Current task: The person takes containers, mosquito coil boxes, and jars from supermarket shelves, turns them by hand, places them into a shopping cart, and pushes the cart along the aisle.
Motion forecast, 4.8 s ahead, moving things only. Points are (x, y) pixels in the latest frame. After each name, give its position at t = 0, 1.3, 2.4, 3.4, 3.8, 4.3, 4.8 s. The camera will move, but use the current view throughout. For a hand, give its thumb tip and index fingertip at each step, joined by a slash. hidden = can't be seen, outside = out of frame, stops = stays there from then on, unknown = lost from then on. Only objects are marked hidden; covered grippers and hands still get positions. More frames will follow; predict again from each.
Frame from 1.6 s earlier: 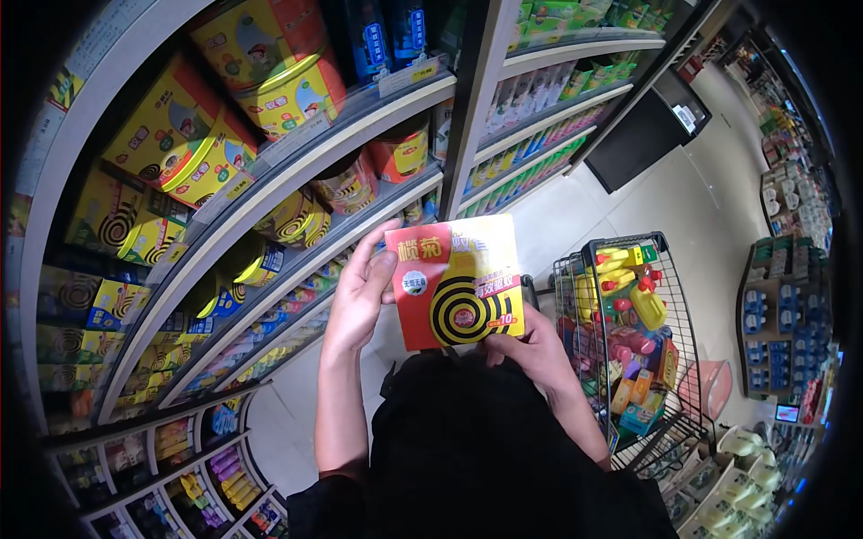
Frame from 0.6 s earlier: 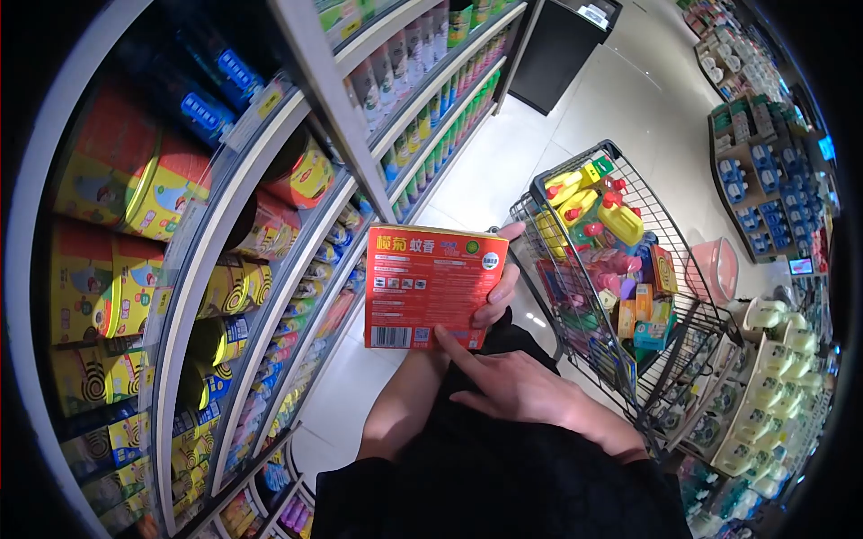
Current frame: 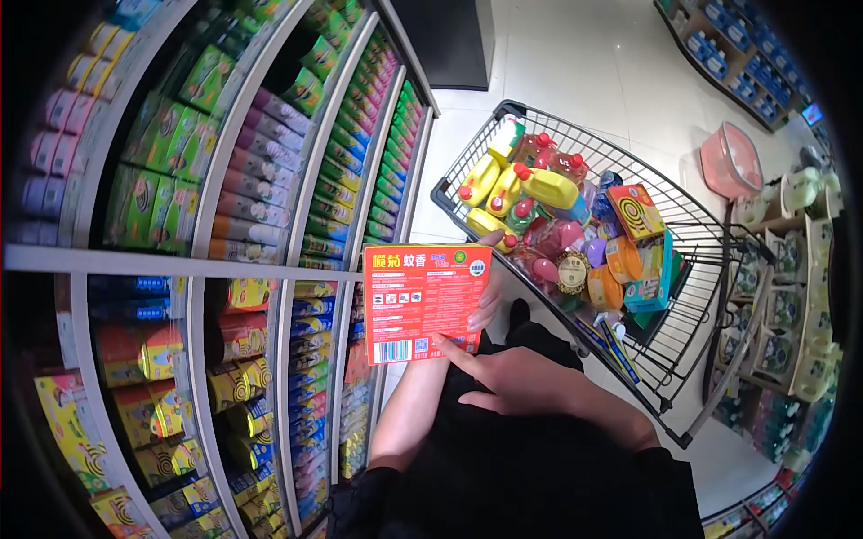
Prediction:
red and yellow mosquito coil box: (425, 302) (610, 253) (643, 214) (494, 197) (490, 203) (489, 198) (491, 187)
left hand: (444, 255)/(501, 232) (578, 218)/(573, 221) (462, 289)/(462, 285) (487, 177)/(483, 168) (483, 182)/(482, 173) (483, 174)/(480, 171) (474, 163)/(468, 146)
right hand: (469, 402)/(444, 339) (643, 275)/(630, 276) (651, 218)/(644, 219) (503, 211)/(502, 209) (501, 210)/(503, 213) (492, 210)/(493, 209) (499, 222)/(496, 229)

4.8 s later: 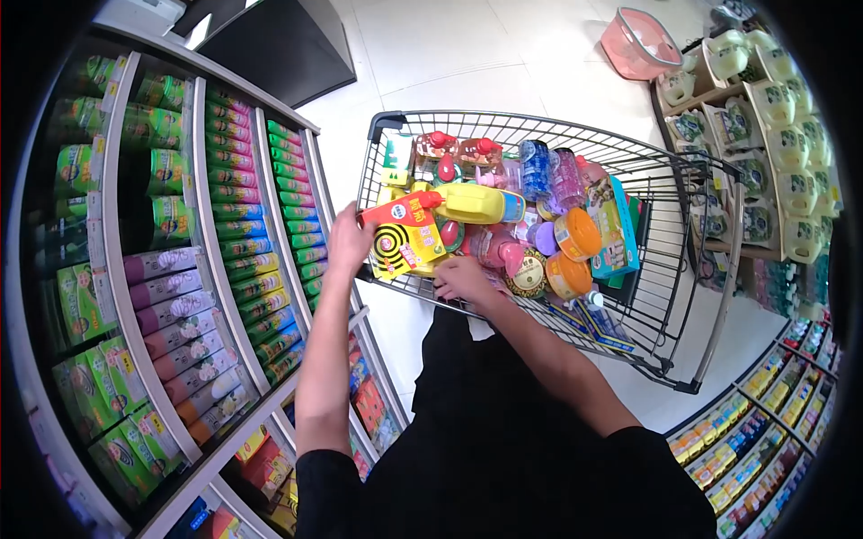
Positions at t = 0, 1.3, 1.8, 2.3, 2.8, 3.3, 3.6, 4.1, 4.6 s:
red and yellow mosquito coil box: (405, 234) (395, 220) stops
wire shopping cart: (539, 240) (539, 240) (539, 240) (539, 240) (539, 240) (546, 214) (546, 215) (545, 204) (525, 162)

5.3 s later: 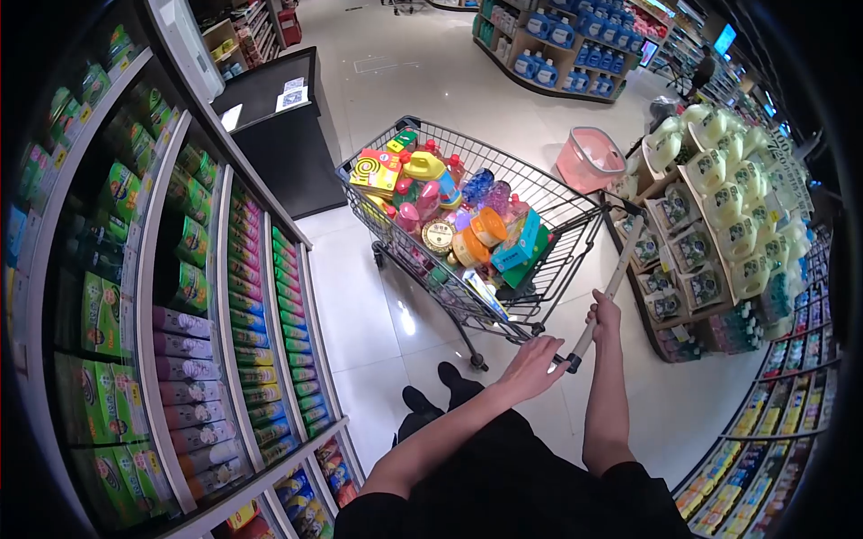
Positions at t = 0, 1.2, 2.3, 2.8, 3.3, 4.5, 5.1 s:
wire shopping cart: (479, 229) (453, 193) hidden hidden hidden hidden (468, 203)
left hand: (564, 365)/(559, 343) (429, 285)/(419, 277) unknown
right hand: (595, 292)/(598, 301) (577, 248)/(576, 254) unknown

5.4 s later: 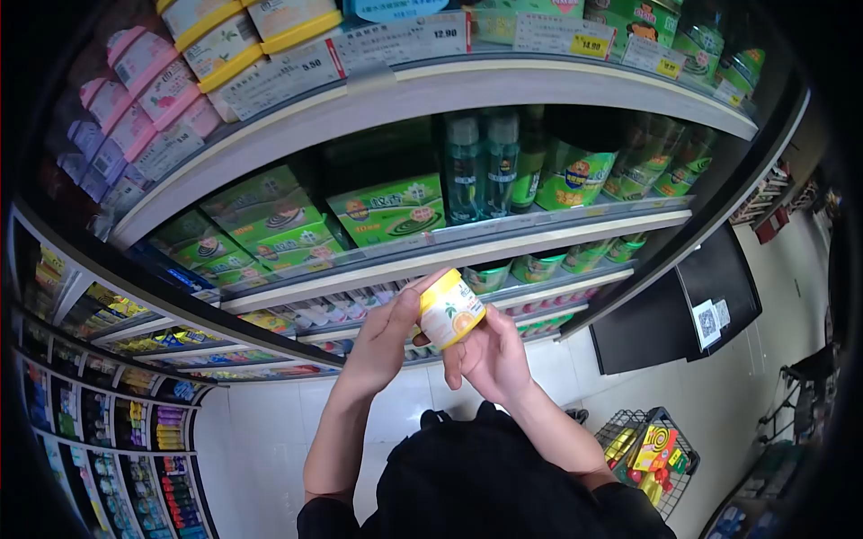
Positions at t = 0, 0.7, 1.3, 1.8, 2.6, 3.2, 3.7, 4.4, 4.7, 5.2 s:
small tub with yellow lid: (449, 309) (504, 324) (490, 392) (510, 476) outside outside outside (575, 537) (581, 510) (589, 511)
left hand: (411, 288)/(444, 280) (490, 294)/(504, 295) (494, 402)/(508, 367) (498, 492)/(547, 466) (553, 533)/(601, 517) (535, 480)/(554, 462) (521, 468)/(533, 448) outside (595, 518)/(585, 515) (602, 520)/(592, 520)
right hand: (493, 302)/(436, 308) (555, 319)/(501, 336) (494, 411)/(489, 394) (522, 499)/(522, 479) outside outside outside outside outside outside

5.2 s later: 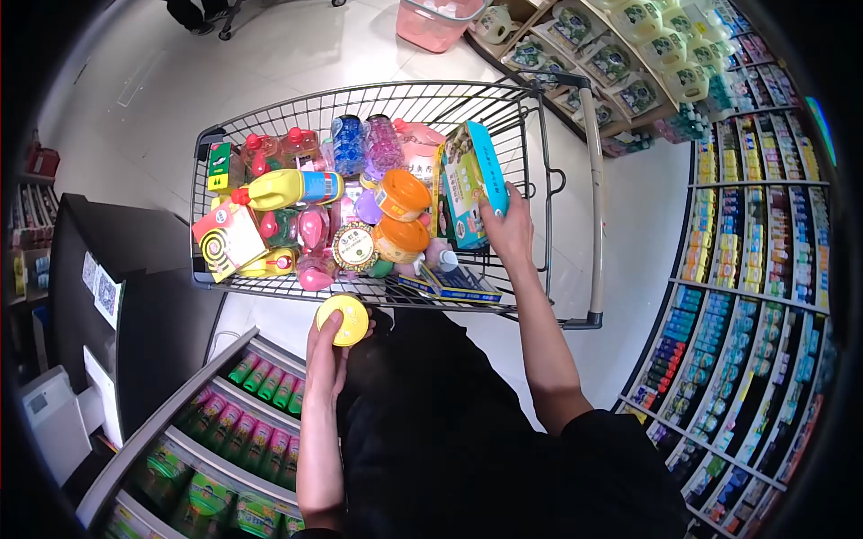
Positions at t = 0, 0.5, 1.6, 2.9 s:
small tub with yellow lid: (343, 321) (364, 289) (410, 247) (473, 156)
teal box: (473, 182) (446, 169) stops
left hand: (335, 312)/(349, 303) (362, 276)/(370, 274) (415, 241)/(410, 235) (319, 326)/(321, 312)
right hand: (485, 204)/(510, 186) (455, 193)/(473, 173) (416, 259)/(420, 202) (495, 166)/(493, 131)

